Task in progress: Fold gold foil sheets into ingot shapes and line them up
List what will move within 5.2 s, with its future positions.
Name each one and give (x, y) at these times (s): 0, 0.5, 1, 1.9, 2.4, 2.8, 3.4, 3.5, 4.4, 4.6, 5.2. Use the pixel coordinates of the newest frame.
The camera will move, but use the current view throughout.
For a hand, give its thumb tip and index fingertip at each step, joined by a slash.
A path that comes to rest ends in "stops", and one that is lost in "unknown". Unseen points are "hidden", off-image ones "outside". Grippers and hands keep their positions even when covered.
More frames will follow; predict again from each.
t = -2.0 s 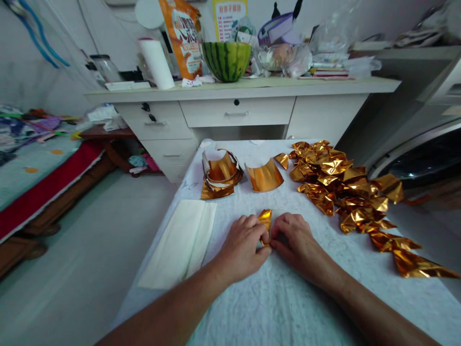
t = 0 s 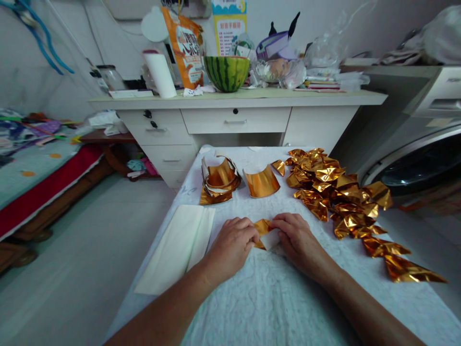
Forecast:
left hand: (251, 241)/(258, 245) (243, 234)/(252, 238) (247, 238)/(259, 241) (259, 253)/(257, 247) (252, 247)/(255, 251) (264, 249)/(261, 249) (265, 251)/(265, 252) (266, 251)/(265, 252) (264, 249)/(263, 253) stops
right hand: (282, 232)/(268, 228) (275, 254)/(268, 240) (278, 251)/(267, 243) (283, 242)/(273, 244) (275, 244)/(271, 248) (273, 244)/(269, 238) (282, 250)/(271, 243) (283, 249)/(273, 241) (273, 242)/(273, 246) stops

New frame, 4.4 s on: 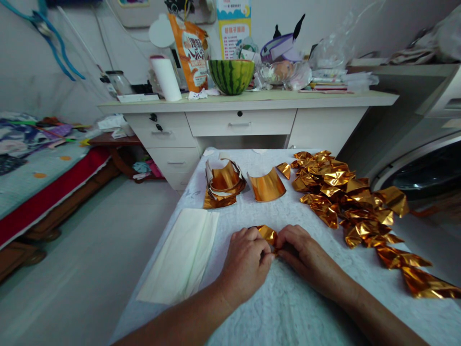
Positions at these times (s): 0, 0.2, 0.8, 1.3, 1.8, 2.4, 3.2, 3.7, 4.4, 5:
left hand: (269, 256)/(269, 260) (268, 255)/(269, 260) (267, 254)/(268, 260) (267, 253)/(268, 258) (267, 254)/(268, 256) (267, 258)/(270, 258) (249, 237)/(256, 237) (255, 243)/(261, 244) (253, 247)/(262, 245) (261, 258)/(265, 250)
right hand: (280, 249)/(280, 254) (279, 250)/(279, 251) (280, 248)/(278, 252) (282, 250)/(278, 251) (285, 250)/(275, 248) (284, 258)/(279, 254) (278, 255)/(273, 259) (282, 250)/(277, 254) (280, 250)/(278, 256) (289, 245)/(281, 249)

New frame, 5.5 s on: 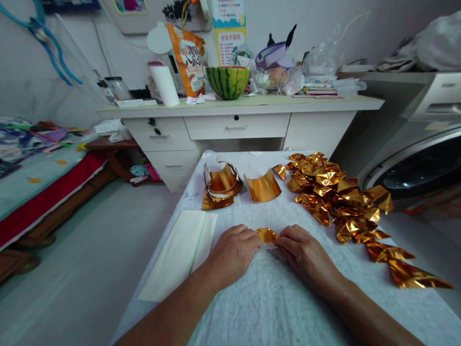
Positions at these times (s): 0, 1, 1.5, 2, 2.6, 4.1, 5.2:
left hand: (259, 247)/(256, 253) (259, 245)/(256, 249) (258, 241)/(255, 246) (256, 241)/(254, 244) (252, 241)/(250, 244) (253, 244)/(260, 242) (253, 244)/(257, 244)
right hand: (276, 245)/(274, 251) (275, 242)/(277, 250) (279, 237)/(278, 246) (276, 236)/(280, 245) (275, 236)/(283, 245) (265, 241)/(268, 241) (264, 241)/(267, 240)

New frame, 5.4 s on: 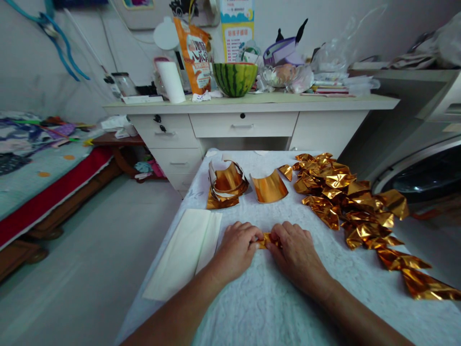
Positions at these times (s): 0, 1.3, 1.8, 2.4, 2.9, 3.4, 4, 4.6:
folded gold foil sheet: (264, 241) (272, 242) (270, 240) (271, 239) stops
left hand: (255, 243)/(262, 244) (253, 242)/(264, 242) (258, 245)/(268, 243) (259, 239)/(267, 237) (258, 236)/(264, 234) (256, 231)/(260, 236) (260, 243)/(262, 243) (259, 236)/(263, 236)
right hand: (272, 243)/(273, 243) (295, 242)/(278, 227) (286, 247)/(281, 246) (286, 239)/(283, 244) (287, 241)/(282, 239) (283, 250)/(282, 244) (286, 235)/(288, 240) (286, 235)/(282, 241)

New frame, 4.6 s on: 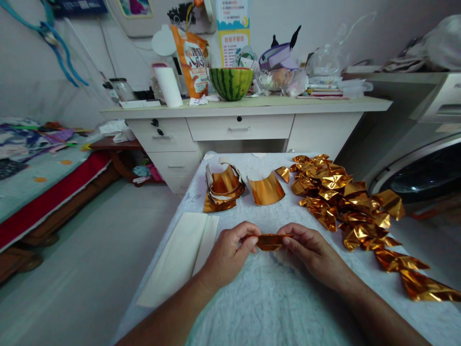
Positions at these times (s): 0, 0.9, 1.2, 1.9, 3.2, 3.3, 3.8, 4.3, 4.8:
folded gold foil sheet: (271, 242) (273, 244) (273, 245) (274, 248) (274, 248) (274, 249) (275, 250) (276, 252) (277, 258)
left hand: (256, 238)/(260, 239) (262, 247)/(260, 238) (262, 249)/(262, 238) (263, 248)/(261, 239) (261, 248)/(259, 244) (261, 250)/(259, 247) (262, 252)/(257, 248) (266, 251)/(258, 248) (263, 257)/(259, 252)
right hand: (282, 238)/(279, 243) (288, 246)/(280, 236) (288, 248)/(281, 237) (289, 254)/(288, 244) (291, 254)/(291, 253) (292, 255)/(289, 252) (293, 255)/(292, 254) (292, 255)/(293, 256) (295, 260)/(292, 260)

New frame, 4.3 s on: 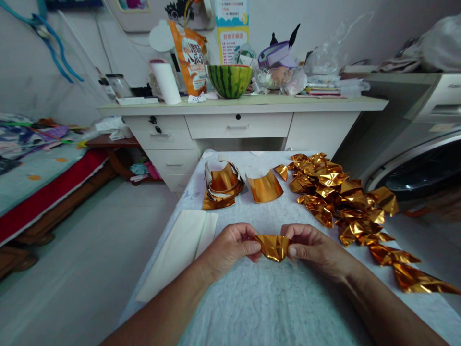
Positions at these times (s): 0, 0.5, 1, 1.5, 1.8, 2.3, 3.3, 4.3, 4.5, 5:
folded gold foil sheet: (274, 247) (275, 253) (271, 246) (272, 240) (267, 236) (263, 240) (265, 240) stops
left hand: (264, 246)/(257, 244) (261, 252)/(257, 248) (263, 247)/(257, 241) (258, 251)/(266, 249) (257, 238)/(259, 229) (252, 231)/(255, 238) (253, 235)/(261, 235) (255, 234)/(262, 231) (254, 231)/(259, 232) (256, 234)/(261, 238)
right hand: (289, 250)/(291, 251) (292, 254)/(289, 255) (289, 244)/(283, 240) (279, 232)/(285, 239) (279, 236)/(280, 243) (272, 243)/(272, 245) (275, 237)/(272, 244) (276, 239)/(273, 235) (277, 236)/(277, 239) (277, 234)/(274, 241)

